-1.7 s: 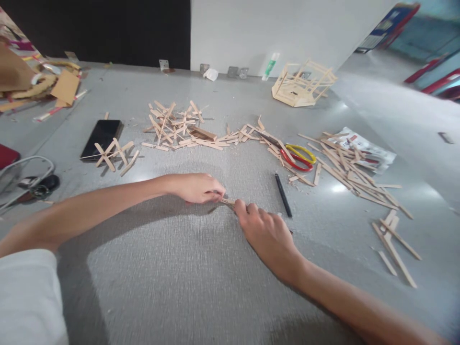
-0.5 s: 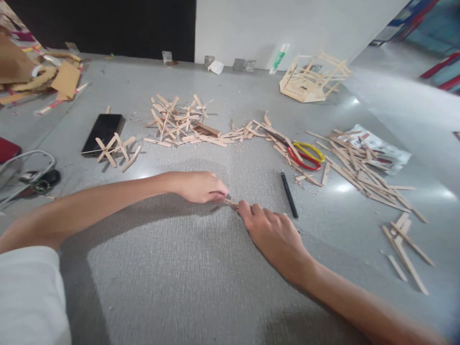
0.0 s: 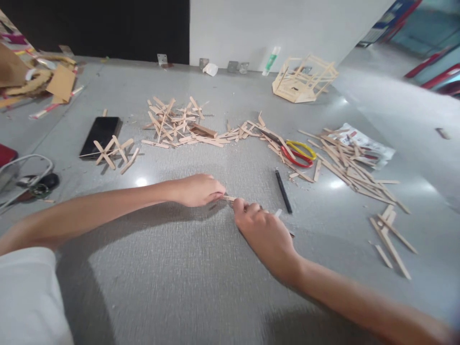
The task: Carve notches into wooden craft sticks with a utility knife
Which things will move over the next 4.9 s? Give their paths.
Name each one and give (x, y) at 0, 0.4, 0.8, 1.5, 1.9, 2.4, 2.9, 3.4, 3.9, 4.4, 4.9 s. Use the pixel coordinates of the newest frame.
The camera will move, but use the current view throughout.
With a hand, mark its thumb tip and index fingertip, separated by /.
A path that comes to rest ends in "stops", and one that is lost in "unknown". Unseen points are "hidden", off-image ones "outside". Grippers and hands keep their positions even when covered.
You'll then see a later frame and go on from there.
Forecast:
wooden craft stick: (229, 198) (229, 197) (229, 197) (229, 197) (237, 185) (240, 187) (240, 187) (237, 190) (237, 190) (236, 189) (237, 197)
slim metal utility knife: (259, 216) (257, 215) (256, 216) (255, 215) (244, 196) (243, 199) (245, 200) (243, 202) (244, 202) (244, 200) (254, 206)
left hand: (221, 196)/(210, 203) (224, 198)/(210, 205) (224, 198)/(210, 205) (222, 198)/(210, 206) (226, 188)/(219, 199) (222, 190)/(220, 202) (227, 188)/(220, 204) (231, 191)/(215, 205) (231, 192)/(214, 205) (227, 189)/(215, 203) (229, 195)/(218, 208)
right hand: (253, 208)/(248, 216) (252, 206)/(246, 212) (252, 207)/(246, 209) (252, 207)/(247, 211) (244, 198)/(242, 207) (245, 199)/(244, 215) (244, 200)/(241, 209) (243, 203)/(244, 211) (247, 205)/(246, 214) (243, 198)/(245, 213) (251, 205)/(258, 228)

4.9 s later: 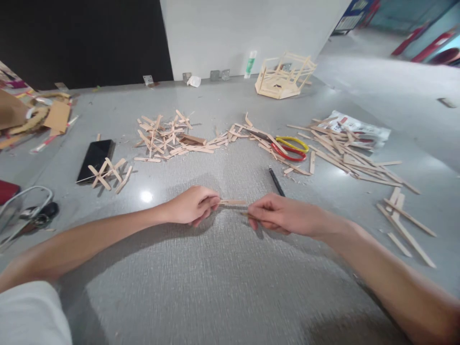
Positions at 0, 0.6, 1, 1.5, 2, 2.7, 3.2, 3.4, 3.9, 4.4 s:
slim metal utility knife: (249, 210) (257, 207) (258, 208) (260, 212) (261, 218) (255, 208) (257, 209) stops
right hand: (244, 209)/(256, 232) (242, 206)/(238, 210) (242, 206)/(239, 208) (243, 208)/(238, 202) (243, 211)/(238, 203) (243, 206)/(235, 205) (246, 208)/(233, 202) (246, 209)/(233, 202) (248, 207)/(245, 215) (245, 207)/(246, 214)

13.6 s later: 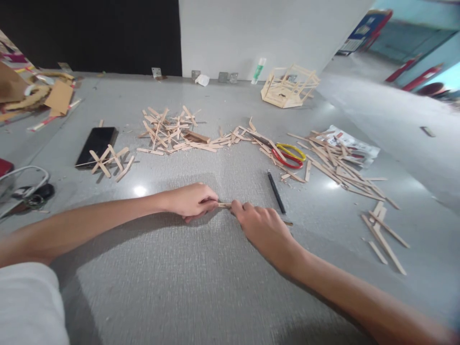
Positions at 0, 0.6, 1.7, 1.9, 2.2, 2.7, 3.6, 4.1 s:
right hand: (243, 211)/(240, 214) (240, 209)/(239, 214) (236, 208)/(238, 213) (236, 209)/(237, 214) (236, 209)/(237, 213) (240, 210)/(238, 216) (233, 211)/(237, 214) (234, 210)/(240, 215)

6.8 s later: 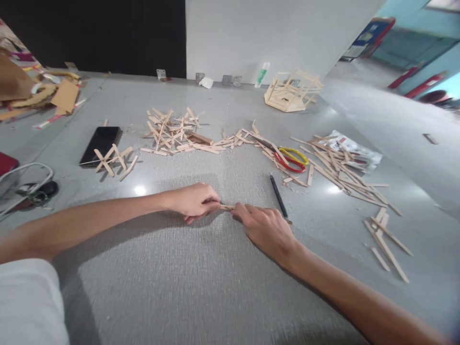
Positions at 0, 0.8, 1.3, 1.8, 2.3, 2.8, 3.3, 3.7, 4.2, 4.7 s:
wooden craft stick: (226, 206) (226, 205) (226, 205) (227, 205) (227, 206) (226, 203) (227, 204) (227, 204) (227, 202) (247, 205)
left hand: (220, 209)/(205, 215) (221, 207)/(209, 217) (221, 207)/(208, 216) (223, 209)/(208, 216) (223, 208)/(208, 216) (224, 206)/(208, 216) (222, 208)/(207, 216) (224, 208)/(207, 215) (224, 205)/(210, 215) (238, 211)/(234, 219)
right hand: (234, 212)/(239, 217) (240, 210)/(242, 217) (242, 211)/(242, 220) (245, 209)/(243, 219) (241, 210)/(245, 220) (240, 210)/(244, 218) (238, 209)/(241, 215) (241, 209)/(241, 215) (240, 208)/(240, 212) (247, 208)/(238, 204)

